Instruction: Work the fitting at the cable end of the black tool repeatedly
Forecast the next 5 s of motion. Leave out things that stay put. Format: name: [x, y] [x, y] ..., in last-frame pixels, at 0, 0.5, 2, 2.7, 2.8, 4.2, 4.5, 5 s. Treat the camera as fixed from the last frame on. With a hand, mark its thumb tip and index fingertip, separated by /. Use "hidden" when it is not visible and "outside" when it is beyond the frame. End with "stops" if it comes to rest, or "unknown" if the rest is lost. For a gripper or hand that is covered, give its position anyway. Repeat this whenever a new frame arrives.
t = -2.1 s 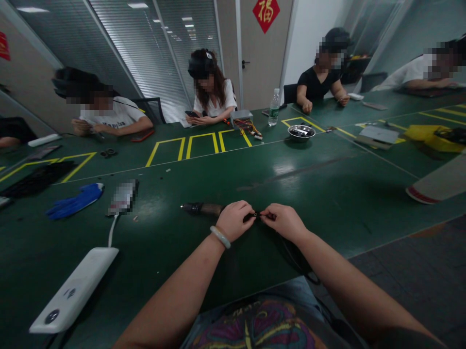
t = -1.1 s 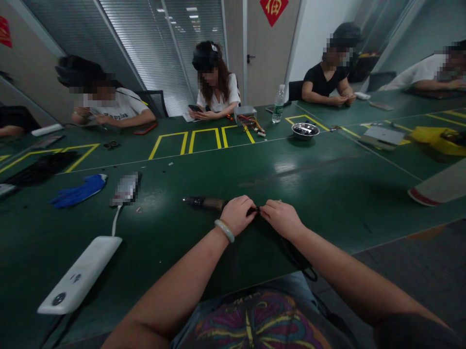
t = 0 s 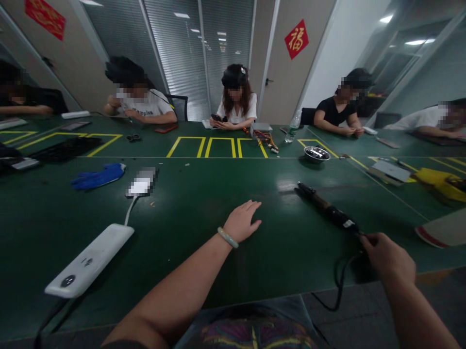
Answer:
black corded electric screwdriver: [327, 207] [329, 205] [332, 207] [265, 201] [255, 205] [225, 206] stops
right hand: [360, 236]/[364, 239] [336, 223]/[344, 212] [338, 221]/[356, 219] [280, 214]/[283, 204] [267, 215]/[270, 204] [265, 217]/[265, 217] stops

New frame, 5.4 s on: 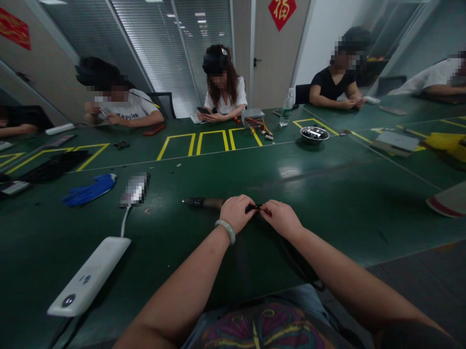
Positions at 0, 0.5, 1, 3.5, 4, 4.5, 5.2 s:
black corded electric screwdriver: [218, 204] [218, 204] [219, 204] [329, 197] [326, 192] [326, 193] [236, 207]
left hand: [256, 210]/[254, 206] [255, 210]/[254, 207] [255, 210]/[254, 206] [250, 216]/[254, 200] [255, 211]/[253, 197] [254, 210]/[250, 193] [243, 201]/[245, 184]
right hand: [263, 212]/[264, 213] [264, 211]/[263, 212] [262, 208]/[261, 208] [232, 223]/[223, 211] [337, 205]/[355, 195] [326, 207]/[343, 206] [250, 226]/[254, 206]

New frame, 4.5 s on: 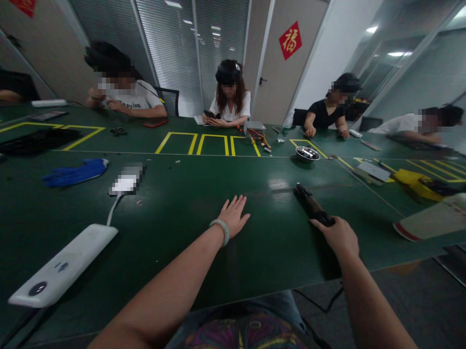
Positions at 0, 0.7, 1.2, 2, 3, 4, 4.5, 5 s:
black corded electric screwdriver: [314, 207] [232, 210] [227, 209] [233, 205] stops
left hand: [249, 214]/[247, 198] [242, 203]/[247, 188] [250, 209]/[256, 197] [266, 218]/[267, 213] stops
right hand: [313, 219]/[327, 220] [244, 228]/[250, 210] [277, 213]/[274, 204] [280, 216]/[280, 216] [277, 218]/[278, 218] [276, 219]/[277, 219] [274, 217]/[275, 216] [274, 216]/[274, 216]

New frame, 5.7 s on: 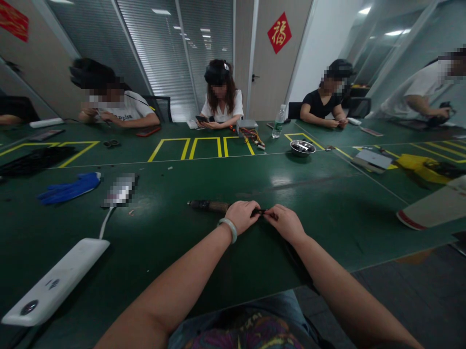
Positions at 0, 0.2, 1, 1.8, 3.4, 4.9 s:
black corded electric screwdriver: [223, 207] [223, 207] [223, 207] [273, 200] [309, 206] hidden
left hand: [258, 215]/[258, 210] [258, 215]/[259, 209] [258, 216]/[258, 211] [246, 210]/[250, 199] [238, 226]/[245, 209] [236, 211]/[241, 196]
right hand: [267, 215]/[268, 216] [265, 215]/[266, 216] [266, 213]/[265, 215] [310, 210]/[312, 212] [220, 229]/[212, 218] unknown

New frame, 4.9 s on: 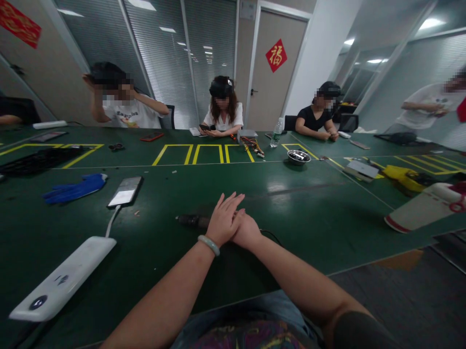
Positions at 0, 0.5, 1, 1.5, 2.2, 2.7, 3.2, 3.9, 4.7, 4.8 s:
black corded electric screwdriver: hidden [212, 219] [217, 218] [216, 217] [215, 217] [215, 218] [214, 218] [214, 217] [266, 208] [283, 206]
left hand: [242, 211]/[246, 197] [249, 230]/[253, 223] [251, 230]/[252, 224] [252, 229]/[251, 225] [251, 228]/[253, 222] [251, 229]/[252, 222] [251, 228]/[251, 223] [251, 229]/[250, 222] [243, 217]/[249, 208] [244, 218]/[249, 208]

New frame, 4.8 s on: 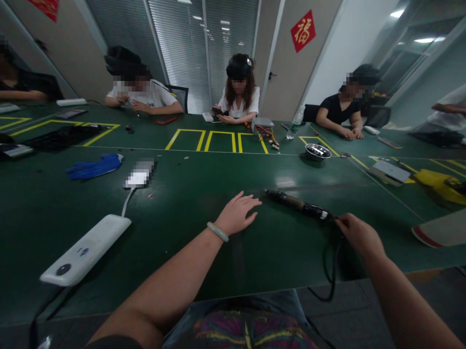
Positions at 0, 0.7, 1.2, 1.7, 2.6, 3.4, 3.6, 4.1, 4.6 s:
black corded electric screwdriver: [297, 204] [328, 207] [328, 207] [328, 207] [325, 203] [234, 207] [238, 207] [247, 209] [239, 208]
left hand: [256, 213]/[262, 203] [256, 214]/[253, 199] [244, 218]/[256, 199] [244, 218]/[254, 200] [255, 212]/[255, 198] [256, 207]/[264, 196] [259, 210]/[267, 199] [275, 229]/[280, 224] [265, 223]/[267, 218]
right hand: [337, 223]/[339, 223] [316, 221]/[336, 210] [228, 222]/[222, 212] [230, 223]/[223, 211] [327, 215]/[337, 214] [246, 222]/[249, 211] [255, 222]/[259, 200] [306, 259]/[305, 261] [275, 214]/[274, 214]

